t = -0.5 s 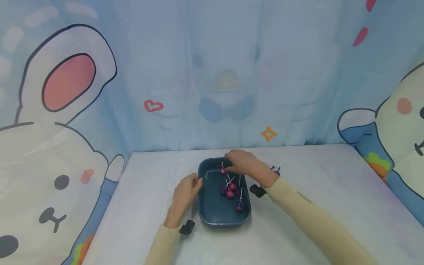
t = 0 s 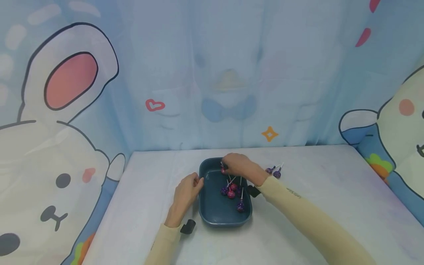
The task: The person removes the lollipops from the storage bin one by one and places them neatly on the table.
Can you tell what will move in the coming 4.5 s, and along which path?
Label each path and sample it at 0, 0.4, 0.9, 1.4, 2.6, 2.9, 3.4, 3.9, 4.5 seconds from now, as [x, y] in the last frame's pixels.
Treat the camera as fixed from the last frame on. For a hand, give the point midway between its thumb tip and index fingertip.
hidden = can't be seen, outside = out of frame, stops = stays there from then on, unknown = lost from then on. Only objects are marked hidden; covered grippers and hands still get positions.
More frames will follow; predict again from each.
pink lollipop: [224, 170] [223, 172] [220, 176] [218, 174] [233, 173] [241, 171] [261, 172] [281, 173] [289, 175]
right hand: [236, 170] [236, 171] [234, 174] [234, 172] [247, 174] [253, 175] [272, 174] [288, 174] [297, 177]

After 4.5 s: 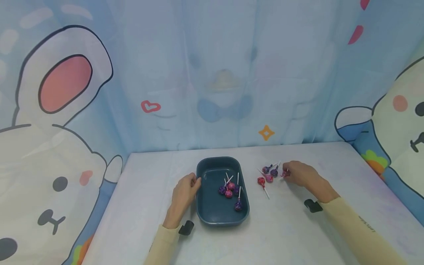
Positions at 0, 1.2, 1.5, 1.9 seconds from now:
right hand: [294, 175] [285, 167] [278, 165] [269, 163]

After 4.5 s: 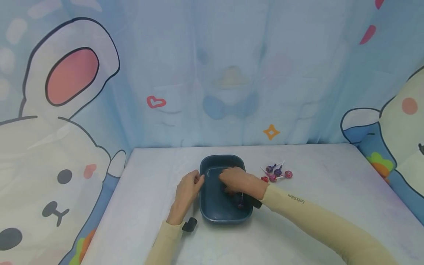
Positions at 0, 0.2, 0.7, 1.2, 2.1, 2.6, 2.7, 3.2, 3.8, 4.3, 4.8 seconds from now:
purple lollipop: hidden hidden hidden [226, 182] [242, 172] [259, 178] [262, 179] [273, 185] [276, 187] stops
right hand: [236, 186] [237, 185] [238, 184] [236, 181] [253, 174] [269, 179] [272, 180] [282, 183] [284, 186] [283, 179] [276, 173]

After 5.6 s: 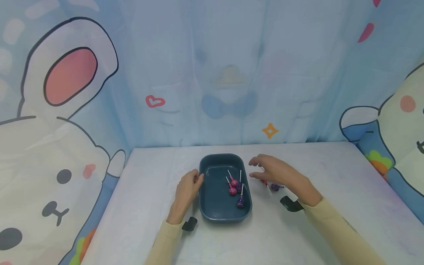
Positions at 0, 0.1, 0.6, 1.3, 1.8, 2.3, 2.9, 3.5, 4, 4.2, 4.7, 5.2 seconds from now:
pink lollipop: [233, 191] [233, 191] [233, 191] [233, 191] hidden hidden hidden [227, 173] [231, 176] [235, 171] [249, 169] [271, 163]
right hand: [260, 170] [257, 171] [243, 178] [242, 186] [239, 186] [239, 186] [240, 185] [238, 175] [242, 175] [248, 174] [260, 171] [280, 166]

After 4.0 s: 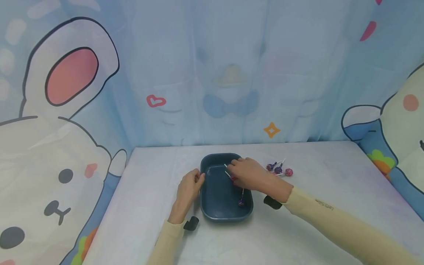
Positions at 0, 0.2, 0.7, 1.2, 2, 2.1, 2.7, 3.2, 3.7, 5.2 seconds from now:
pink lollipop: [232, 176] [236, 171] [250, 169] [272, 162] [296, 176] [298, 178] [301, 182] [297, 183] [297, 183] hidden
right hand: [243, 175] [249, 173] [261, 171] [281, 166] [304, 178] [306, 179] [309, 183] [307, 177] [301, 170] [265, 162]

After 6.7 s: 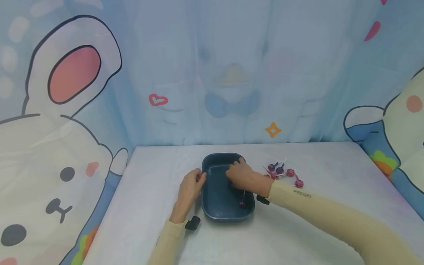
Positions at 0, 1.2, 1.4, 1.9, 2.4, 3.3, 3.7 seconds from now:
pink lollipop: hidden [226, 177] [227, 175] [233, 174] [243, 171] [279, 178] [288, 186]
right hand: [243, 179] [238, 179] [240, 178] [244, 177] [254, 176] [287, 180] [296, 188]

